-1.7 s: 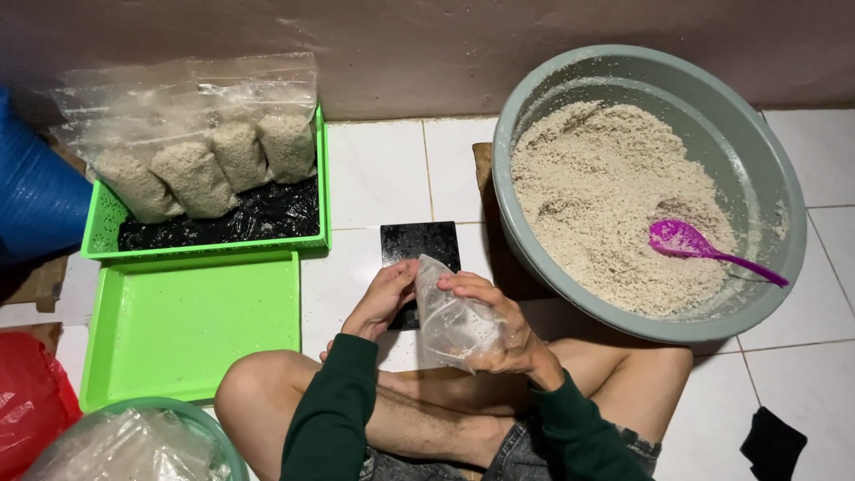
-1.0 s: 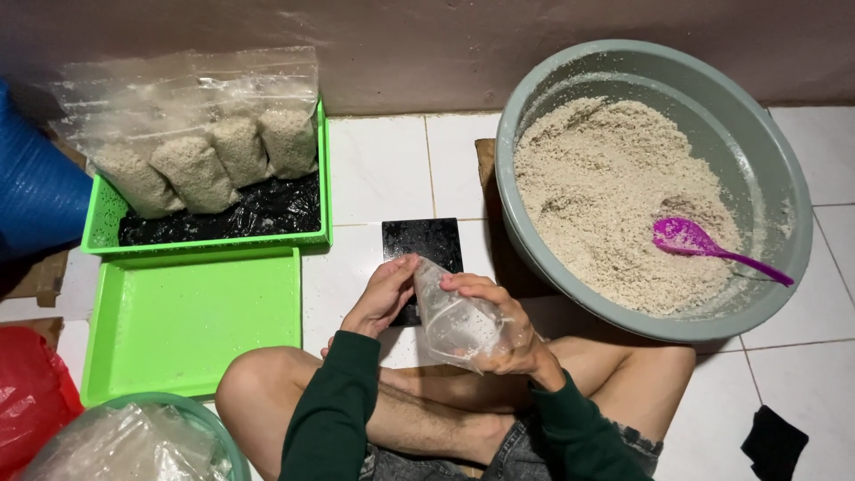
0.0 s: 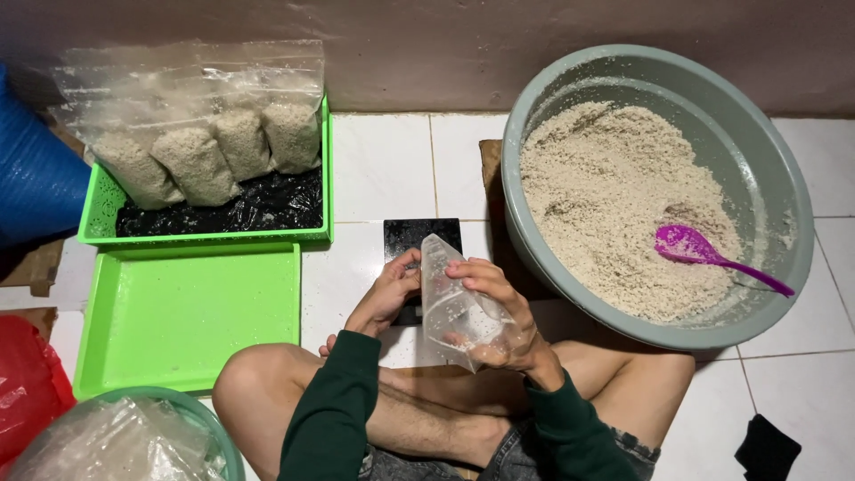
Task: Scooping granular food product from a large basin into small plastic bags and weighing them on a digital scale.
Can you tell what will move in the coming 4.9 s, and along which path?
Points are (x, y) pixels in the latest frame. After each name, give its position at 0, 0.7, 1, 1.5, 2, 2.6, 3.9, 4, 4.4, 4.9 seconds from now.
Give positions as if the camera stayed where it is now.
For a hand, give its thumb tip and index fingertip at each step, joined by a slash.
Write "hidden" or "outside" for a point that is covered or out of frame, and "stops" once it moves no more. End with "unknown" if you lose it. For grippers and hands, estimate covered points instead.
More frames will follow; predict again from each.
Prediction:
clear plastic bag: (461, 305) (467, 302) (463, 296) (448, 285) (434, 288) (618, 169) (610, 180) (616, 180) (609, 180) (609, 182)
purple plastic scoop: (707, 253) (707, 253) (707, 253) (707, 253) (707, 253) (707, 253) (674, 222) (677, 230) (676, 226) (711, 162)
left hand: (430, 270)/(430, 269) (435, 282)/(442, 280) (429, 277)/(435, 272) (453, 334)/(435, 236) (453, 325)/(447, 245) (651, 214)/(634, 106) (645, 212)/(602, 129) (652, 216)/(602, 131) (641, 214)/(597, 132) (633, 223)/(596, 134)
right hand: (442, 340)/(460, 284) (444, 331)/(472, 273) (443, 322)/(467, 267) (440, 311)/(466, 238) (431, 335)/(440, 270) (657, 216)/(675, 185) (699, 231)/(708, 240) (706, 236)/(713, 249) (713, 238)/(707, 257) (757, 184)/(739, 206)

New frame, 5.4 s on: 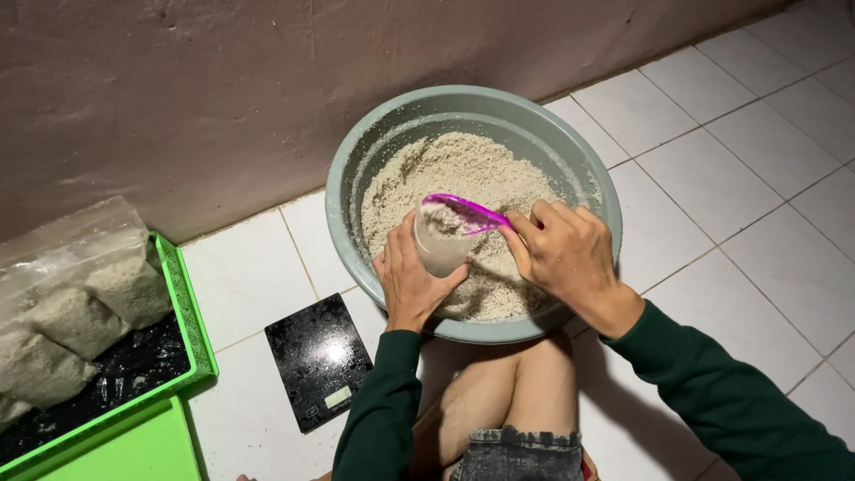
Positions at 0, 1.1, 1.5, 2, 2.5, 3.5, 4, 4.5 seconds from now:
purple plastic scoop: (478, 214) (536, 239) (535, 238) (523, 195) (489, 210) (474, 212) (564, 206) (535, 245)
right hand: (508, 224)/(516, 218) (556, 240)/(569, 242) (561, 240)/(564, 252) (555, 199)/(549, 222) (518, 221)/(520, 219) (516, 223)/(521, 218) (587, 215)/(594, 223) (553, 240)/(565, 248)

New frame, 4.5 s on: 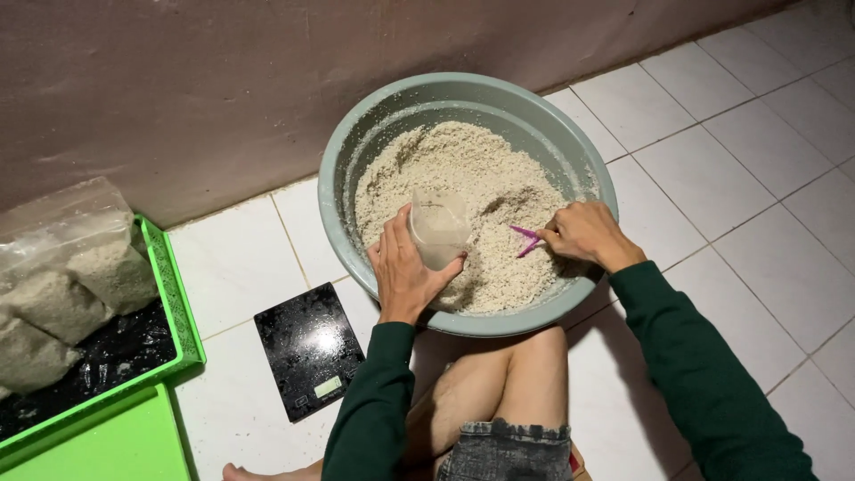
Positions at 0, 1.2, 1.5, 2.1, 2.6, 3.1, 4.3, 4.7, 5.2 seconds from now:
purple plastic scoop: (529, 238) (491, 200) (485, 200) (473, 208) (540, 176) (527, 226) (494, 197) (484, 206) (484, 204)
right hand: (547, 234)/(559, 241) (520, 207)/(514, 209) (516, 210)/(516, 209) (509, 214)/(514, 215) (575, 189)/(578, 190) (545, 228)/(555, 233) (526, 208)/(519, 212) (513, 216)/(514, 213) (512, 215)/(513, 214)

